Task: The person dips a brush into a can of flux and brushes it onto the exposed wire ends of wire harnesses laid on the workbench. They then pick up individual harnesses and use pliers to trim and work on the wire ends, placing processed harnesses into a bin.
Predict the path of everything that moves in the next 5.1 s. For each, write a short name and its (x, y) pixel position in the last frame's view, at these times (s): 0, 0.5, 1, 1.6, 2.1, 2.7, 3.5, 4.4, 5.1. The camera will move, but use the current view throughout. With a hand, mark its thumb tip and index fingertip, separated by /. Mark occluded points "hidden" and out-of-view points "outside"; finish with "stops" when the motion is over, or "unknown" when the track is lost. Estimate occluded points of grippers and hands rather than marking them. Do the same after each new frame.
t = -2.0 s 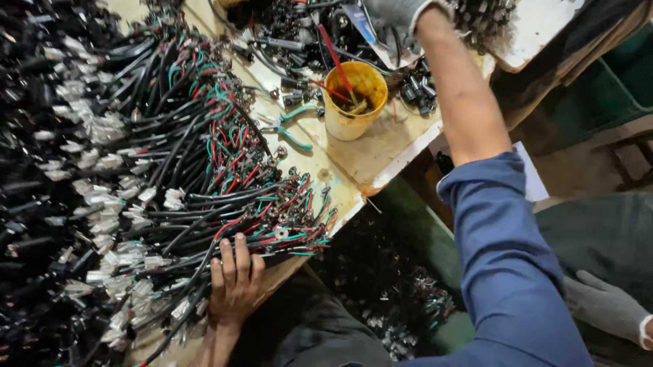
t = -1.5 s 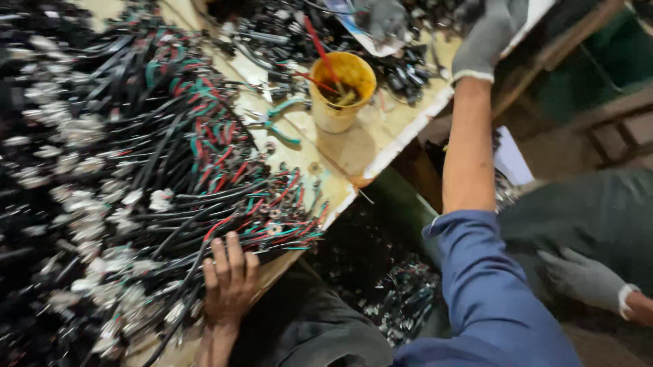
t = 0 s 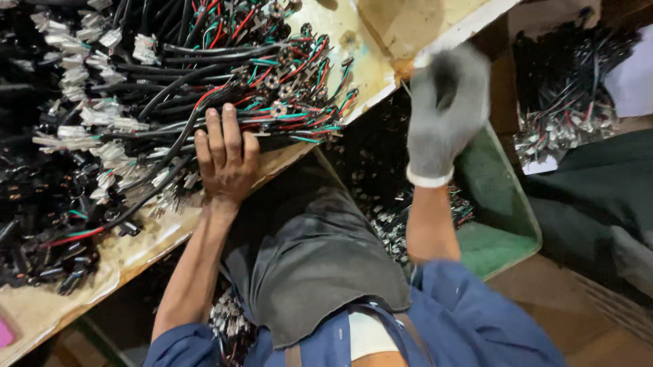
red-handled flux brush: hidden hidden hidden (425, 92) (427, 97) (392, 110) (398, 108) (376, 100) (388, 94)
left hand: (245, 133)/(241, 128) (250, 132)/(245, 131) (243, 138)/(244, 136) (237, 141)/(240, 141) (239, 140)/(242, 138) (246, 134)/(244, 130) (251, 130)/(251, 115) (248, 135)/(247, 115) (243, 134)/(241, 121)

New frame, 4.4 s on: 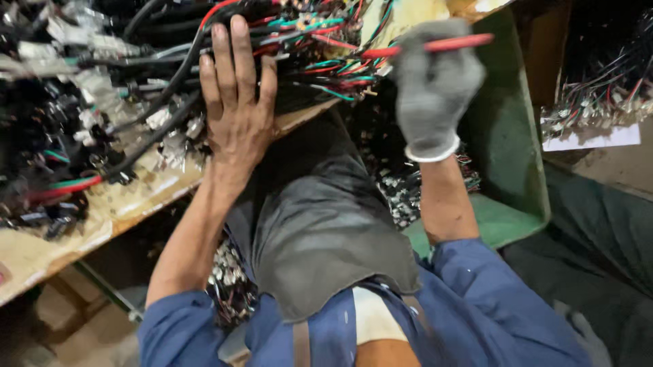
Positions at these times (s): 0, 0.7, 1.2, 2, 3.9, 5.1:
red-handled flux brush: (410, 49) (442, 38) (503, 55) (434, 105) hidden (451, 2)
left hand: (259, 80)/(259, 55) (253, 79)/(252, 62) (251, 78)/(249, 59) (247, 78)/(247, 60) (252, 75)/(251, 54) (288, 68)/(283, 25)
right hand: (429, 36)/(433, 40) (444, 35)/(446, 39) (520, 33)/(507, 41) (445, 100)/(444, 106) outside unknown

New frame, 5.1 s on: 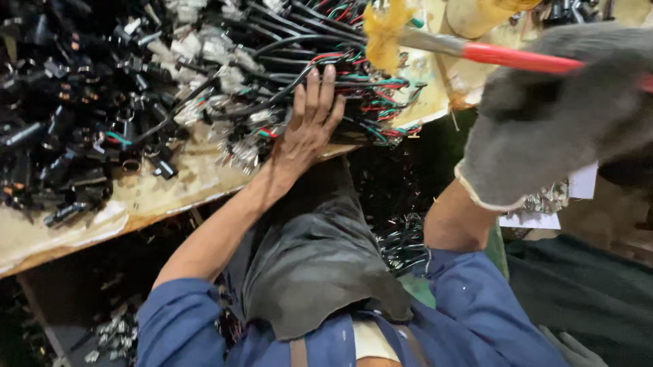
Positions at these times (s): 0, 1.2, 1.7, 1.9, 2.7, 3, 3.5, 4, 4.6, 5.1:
red-handled flux brush: (520, 60) (614, 48) hidden hidden hidden hidden hidden hidden hidden hidden
large bundle of black wire harnesses: (296, 82) (296, 82) (294, 46) (291, 14) (339, 15) (332, 11) (347, 30) stops
small bunch of black wire harnesses: hidden hidden hidden hidden hidden hidden (351, 86) (384, 133) (488, 118) (360, 155)
left hand: (328, 118)/(335, 88) (330, 116)/(338, 92) (310, 89)/(315, 57) (302, 59)/(304, 23) (324, 48)/(330, 15) (316, 85)/(333, 42) (305, 113)/(322, 77) (325, 134)/(331, 118) (321, 91)/(329, 77) (356, 188)/(346, 151)
right hand: (584, 68)/(583, 59) (558, 30)/(563, 40) (326, 101)/(325, 70) (319, 56)/(321, 36) (283, 30)/outside (411, 18)/(396, 8) (368, 73)/(357, 72) (387, 105)/(374, 105) (480, 62)/(487, 51) (364, 155)/(354, 149)

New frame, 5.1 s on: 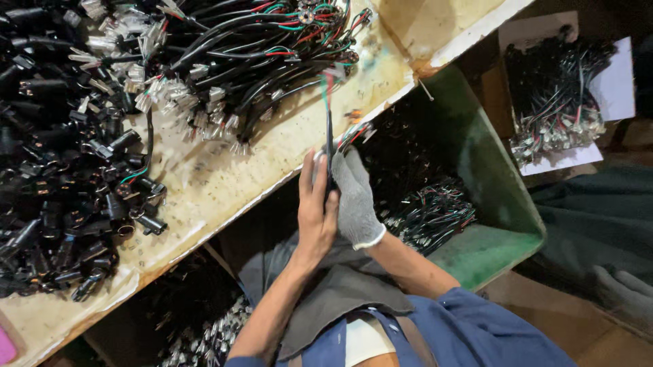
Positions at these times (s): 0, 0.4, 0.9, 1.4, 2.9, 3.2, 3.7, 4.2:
red-handled flux brush: hidden hidden hidden hidden (371, 161) (406, 123) outside outside
small bunch of black wire harnesses: (332, 158) (325, 219) (279, 195) (258, 191) (260, 202) (266, 201) (259, 180) hidden
left hand: (337, 192)/(318, 158) (326, 232)/(329, 209) (304, 189)/(295, 178) (283, 188)/(269, 183) (279, 190)/(272, 187) (281, 198)/(275, 200) (277, 172)/(258, 180) (270, 23)/outside
right hand: (335, 158)/(324, 154) (327, 233)/(319, 223) outside outside (388, 153)/(391, 150) (429, 127)/(423, 129) (564, 3)/(563, 6) (416, 94)/(418, 85)

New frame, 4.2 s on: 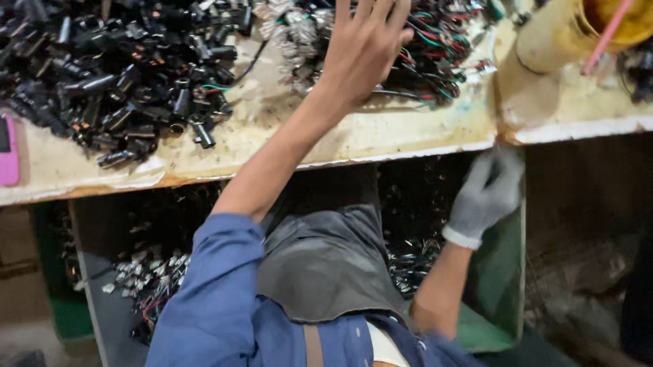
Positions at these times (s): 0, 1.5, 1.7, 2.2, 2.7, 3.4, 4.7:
red-handled flux brush: (610, 33) hidden outside (376, 154) (359, 149) (354, 150) hidden
single black wire harness: hidden (187, 212) (170, 221) (203, 247) (202, 248) (190, 234) hidden
left hand: (410, 32)/outside (233, 184)/(246, 189) (230, 188)/(242, 193) (242, 204)/(244, 202) (236, 196)/(238, 195) (222, 191)/(226, 191) (396, 201)/(400, 200)
right hand: (489, 159)/(496, 152) outside outside (424, 138)/(420, 140) (401, 166)/(406, 161) (389, 168)/(393, 164) (420, 289)/(430, 295)

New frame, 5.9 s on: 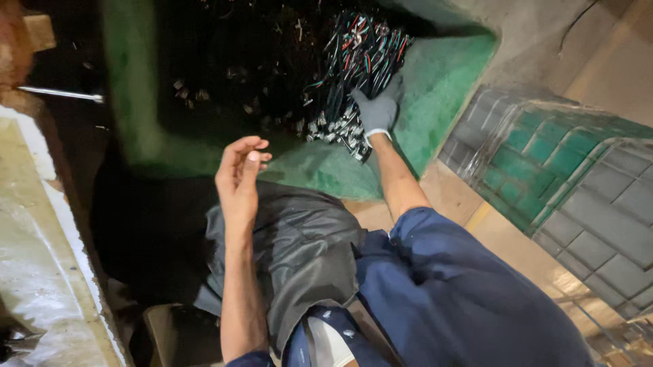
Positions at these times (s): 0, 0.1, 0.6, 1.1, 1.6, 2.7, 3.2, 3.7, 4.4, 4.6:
large bundle of black wire harnesses: (347, 84) (352, 84) (348, 81) (343, 88) (333, 85) (309, 86) (317, 82) (296, 82) (299, 76) (326, 70)
left hand: (254, 152)/(256, 139) (268, 152)/(269, 140) (282, 149)/(284, 138) (251, 48)/(215, 22) (287, 29)/outside (212, 33)/(202, 39) outside (271, 2)/outside (274, 40)/outside (304, 54)/(296, 10)
right hand: (351, 77)/(409, 56) (346, 73)/(409, 63) (352, 65)/(390, 60) (344, 67)/(376, 55) (350, 50)/(349, 41) (324, 45)/(317, 46) (325, 39)/(318, 45) (314, 35)/(301, 36) (329, 37)/(303, 48) (379, 41)/(337, 61)

